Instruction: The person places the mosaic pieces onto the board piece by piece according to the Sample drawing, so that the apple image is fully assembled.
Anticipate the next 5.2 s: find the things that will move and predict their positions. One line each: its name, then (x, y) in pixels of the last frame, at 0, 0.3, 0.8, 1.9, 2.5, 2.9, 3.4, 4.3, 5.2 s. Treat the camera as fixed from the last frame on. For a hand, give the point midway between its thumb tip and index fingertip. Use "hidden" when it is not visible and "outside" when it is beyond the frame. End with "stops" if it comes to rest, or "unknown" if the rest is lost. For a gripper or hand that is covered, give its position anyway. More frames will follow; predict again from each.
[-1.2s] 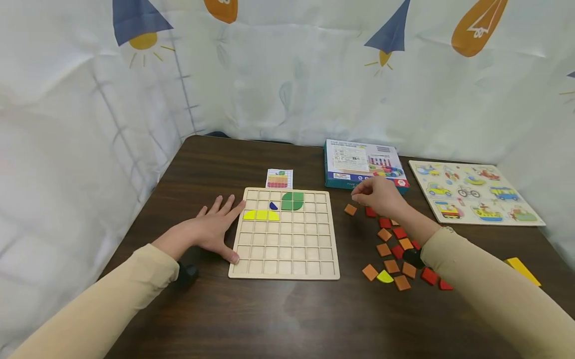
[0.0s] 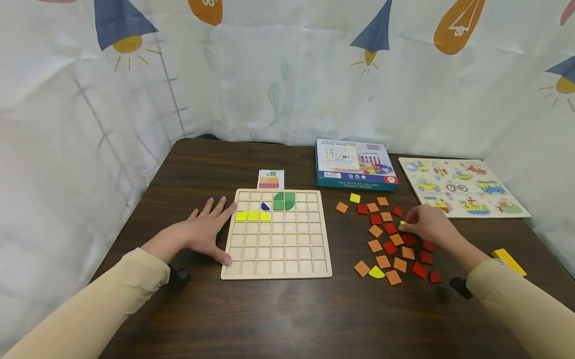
yellow square tile: (403, 225) (404, 227) (382, 207) (278, 216) stops
yellow square tile: (355, 198) (355, 198) (355, 198) (355, 198) (355, 198) (355, 198) (355, 198) (352, 197) (290, 215)
right hand: (398, 228) (398, 230) (370, 211) (270, 216) (268, 218) (286, 205) (343, 195) (347, 198) (282, 214)

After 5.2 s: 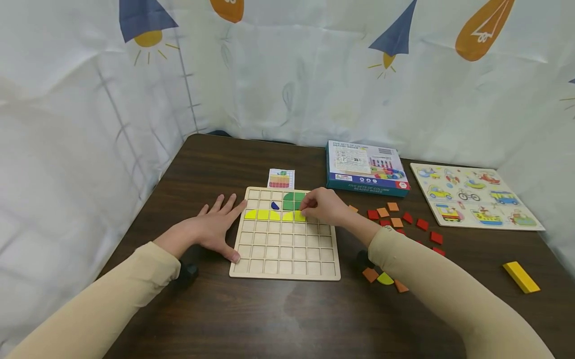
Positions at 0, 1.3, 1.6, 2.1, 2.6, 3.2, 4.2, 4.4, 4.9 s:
yellow quarter-circle tile: (385, 279) (385, 279) (385, 279) (383, 278) (387, 283) (353, 229) (313, 212) (312, 215) (312, 218)
right hand: (292, 214) (307, 213) (343, 233) (373, 284) (377, 289) (342, 236) (305, 212) (303, 213) (301, 217)

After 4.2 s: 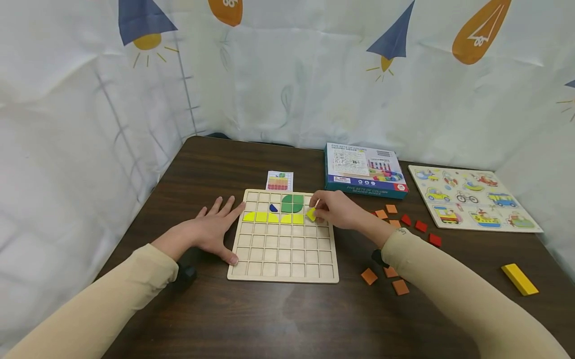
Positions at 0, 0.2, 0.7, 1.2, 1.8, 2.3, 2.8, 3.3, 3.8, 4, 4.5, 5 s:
orange square tile: (384, 239) (384, 239) (384, 239) (384, 239) (384, 239) (384, 239) (384, 239) (384, 240) (361, 230) (340, 226) (314, 230) (310, 231)
right hand: (303, 214) (302, 215) (299, 219) (305, 221) (312, 217) (347, 220) (376, 240) (378, 243) (356, 229) (336, 225) (308, 227) (303, 230)

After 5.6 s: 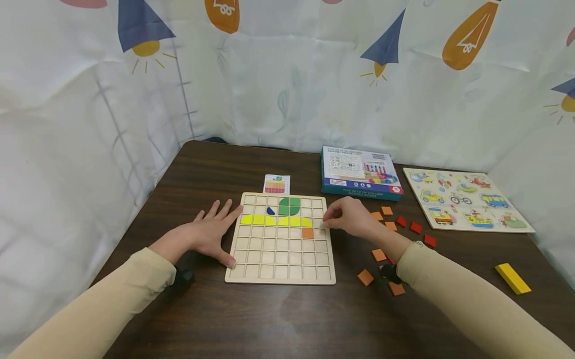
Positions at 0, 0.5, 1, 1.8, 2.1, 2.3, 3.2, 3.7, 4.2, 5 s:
orange square tile: (379, 255) (379, 255) (378, 255) (328, 238) (308, 243) stops
orange square tile: (366, 277) (366, 277) (366, 277) (366, 277) (366, 277) (366, 277) (366, 277) (366, 277) (365, 277) (346, 249)
right hand: (316, 226) (365, 245) (372, 258) (325, 239) (303, 244) (302, 245) (305, 245) (348, 263) (358, 282) (341, 251)

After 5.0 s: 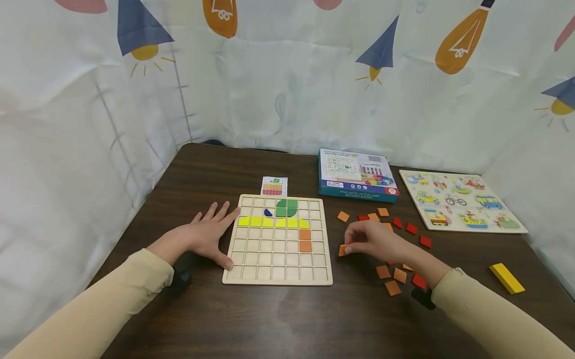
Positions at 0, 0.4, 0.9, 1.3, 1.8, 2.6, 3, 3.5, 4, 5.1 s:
orange square tile: (343, 249) (309, 234) (293, 232) stops
orange square tile: hidden hidden hidden hidden hidden (396, 251) (396, 251) (397, 251) (388, 239) (298, 239)
right hand: (338, 251) (304, 233) (286, 231) (284, 234) (289, 233) (369, 243) (388, 253) (390, 254) (382, 242) (291, 240)

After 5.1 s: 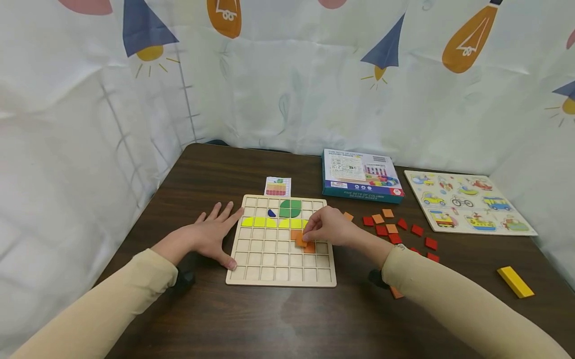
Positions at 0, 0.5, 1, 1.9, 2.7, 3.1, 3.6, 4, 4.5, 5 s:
orange square tile: (348, 216) (348, 216) (348, 216) hidden (347, 217) (346, 216) (307, 220) (286, 230) (283, 234) (283, 235)
right hand: (294, 240) (288, 247) (288, 248) (330, 218) (340, 220) (338, 218) (300, 221) (278, 229) (274, 234) (275, 234)

